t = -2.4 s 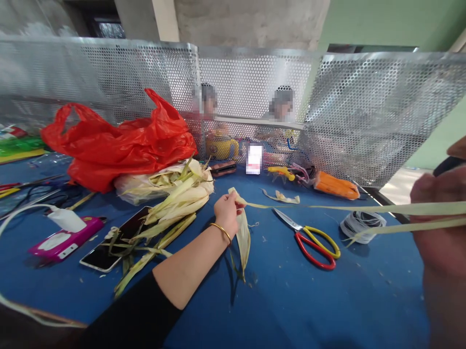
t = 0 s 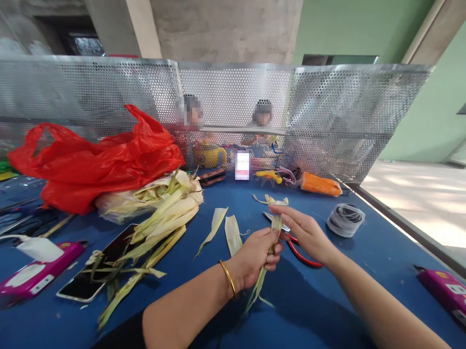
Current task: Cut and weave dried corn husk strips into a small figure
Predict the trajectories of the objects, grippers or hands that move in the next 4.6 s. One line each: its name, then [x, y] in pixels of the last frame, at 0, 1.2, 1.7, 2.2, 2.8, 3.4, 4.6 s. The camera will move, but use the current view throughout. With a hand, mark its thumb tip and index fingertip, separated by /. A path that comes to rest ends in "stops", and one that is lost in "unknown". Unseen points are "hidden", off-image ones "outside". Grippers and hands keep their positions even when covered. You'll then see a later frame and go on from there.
bundle of corn husk strips: [264, 267] [259, 264] [260, 267] [244, 250] [232, 243] [231, 245] hidden
red and yellow scissors: [295, 244] [295, 244] [295, 244] [294, 240] [287, 220] [271, 236] [278, 230]
small corn husk scrap: [267, 201] [265, 219] [273, 220] [259, 213] [247, 201] [242, 200] hidden
left hand: [284, 227]/[283, 238] [269, 224]/[267, 229] [276, 229]/[277, 238] [261, 214]/[258, 225] [247, 205]/[241, 210] [243, 200]/[238, 208] unknown
right hand: [282, 214]/[271, 208] [267, 222]/[267, 222] [278, 215]/[274, 217] [284, 223]/[284, 221] [284, 224]/[278, 212] [264, 240]/[267, 223] [269, 229]/[273, 228]

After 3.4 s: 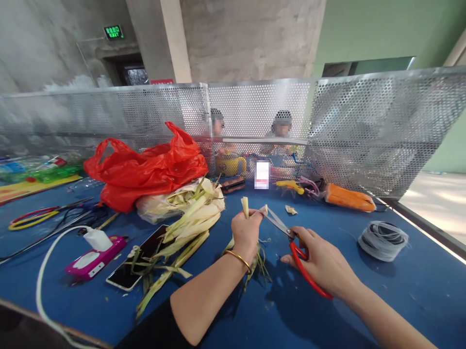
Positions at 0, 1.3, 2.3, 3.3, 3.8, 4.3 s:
bundle of corn husk strips: [253, 254] hidden [253, 245] [262, 258] [265, 266] [265, 266]
red and yellow scissors: [297, 248] [307, 242] [316, 251] stops
small corn husk scrap: [264, 209] hidden [253, 201] [278, 217] [289, 231] [292, 238]
right hand: [287, 252]/[289, 235] [293, 241]/[296, 241] [275, 243]/[270, 246] [283, 217]/[278, 206] [290, 230]/[295, 230] [290, 237]/[296, 240]

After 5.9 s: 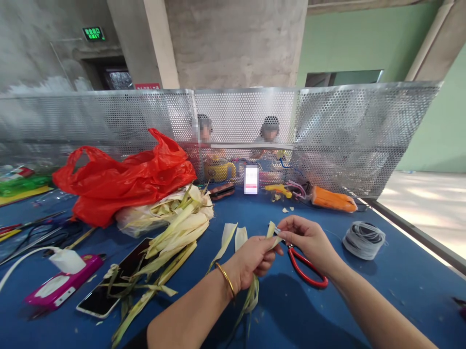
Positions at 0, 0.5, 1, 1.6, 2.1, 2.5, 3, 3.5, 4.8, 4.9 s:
bundle of corn husk strips: [255, 281] [259, 283] [269, 263] [260, 232] [262, 232] [278, 238] [272, 240] [276, 236] [263, 244] [265, 246]
left hand: [282, 233]/[279, 254] [277, 225]/[287, 258] [269, 219]/[270, 236] [256, 214]/[259, 225] [246, 217]/[249, 219] [276, 234]/[279, 225] [271, 241]/[269, 252] [271, 238]/[273, 252] [271, 240]/[271, 250] [273, 242]/[271, 250]
right hand: [277, 232]/[280, 231] [281, 229]/[280, 223] [284, 220]/[280, 222] [264, 237]/[266, 253] [276, 236]/[280, 250] [277, 239]/[275, 247] [282, 237]/[286, 251] [291, 225]/[293, 237] [331, 230]/[326, 229] [332, 230]/[327, 230]

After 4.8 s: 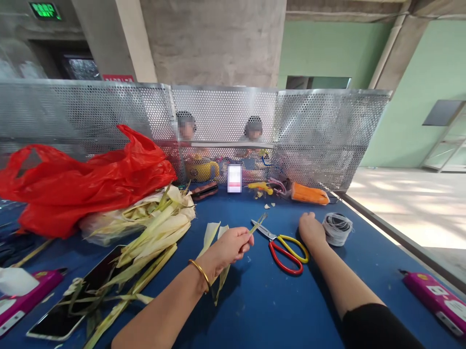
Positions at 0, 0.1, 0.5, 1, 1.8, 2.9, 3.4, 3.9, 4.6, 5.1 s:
bundle of corn husk strips: [244, 240] [246, 242] [234, 253] [251, 282] [232, 270] [230, 264] [225, 258] [233, 258] stops
red and yellow scissors: [280, 246] [280, 246] [280, 246] [280, 246] [280, 246] [304, 275] [297, 256] [309, 273] stops
spool of gray thread: [336, 229] [336, 229] [337, 227] [305, 225] [315, 224] stops
left hand: [252, 235]/[251, 245] [253, 237]/[252, 245] [253, 237]/[250, 243] [271, 252]/[268, 260] [249, 237]/[249, 241] [247, 232]/[246, 237] [246, 228]/[244, 234] [259, 235]/[259, 245] [257, 230]/[258, 240] [253, 226]/[255, 233]
right hand: [307, 222]/[303, 222] [308, 222]/[304, 222] [300, 221]/[296, 223] [265, 293]/[261, 299] [313, 224]/[309, 209] [296, 250]/[292, 271] [303, 257]/[305, 259] [255, 224]/[257, 231] [253, 238]/[248, 238] [260, 228]/[261, 237]

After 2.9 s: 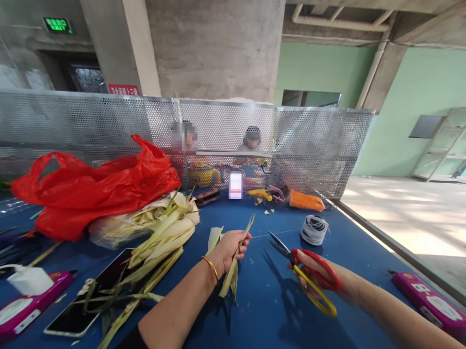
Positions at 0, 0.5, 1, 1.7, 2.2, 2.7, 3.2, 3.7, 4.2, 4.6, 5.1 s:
bundle of corn husk strips: [234, 264] [231, 257] [240, 256] [240, 258] [238, 256] [243, 256] [236, 255] [236, 257] [237, 264] [239, 272] [239, 257]
red and yellow scissors: [302, 268] [296, 257] [311, 254] stops
left hand: [249, 234]/[249, 239] [249, 230]/[248, 235] [262, 235]/[262, 245] [260, 231]/[261, 240] [256, 228]/[258, 234] [254, 243]/[259, 253] [247, 228]/[252, 236] [249, 227]/[254, 237] [250, 233]/[252, 242] [255, 262]/[258, 272] [256, 232]/[260, 242]
right hand: [295, 249]/[292, 269] [301, 257]/[303, 260] [259, 226]/[260, 232] [256, 238]/[252, 239] [263, 229]/[263, 238] [270, 230]/[268, 238] [261, 235]/[265, 244] [260, 235]/[263, 244] [258, 240]/[260, 252] [264, 244]/[269, 255] [266, 226]/[266, 233]

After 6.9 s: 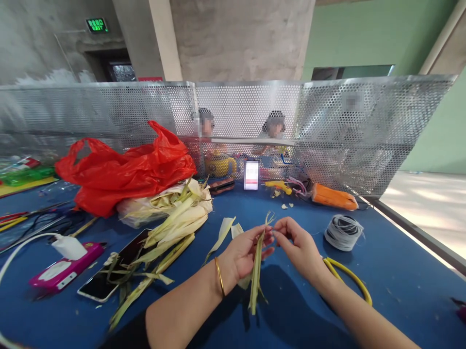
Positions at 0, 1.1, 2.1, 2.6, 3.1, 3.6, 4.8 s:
bundle of corn husk strips: [257, 267] [260, 276] [257, 292] [257, 292] [256, 294] [257, 291] [259, 280]
left hand: [267, 228]/[269, 230] [275, 240]/[276, 235] [271, 242]/[271, 245] [281, 248]/[274, 258] [281, 252]/[278, 258] [278, 245]/[276, 254] [276, 243]/[272, 240]
right hand: [274, 231]/[274, 236] [275, 235]/[279, 242] [281, 251]/[275, 242] [272, 243]/[275, 249] [277, 232]/[271, 233] [277, 246]/[276, 247] [273, 240]/[273, 236]

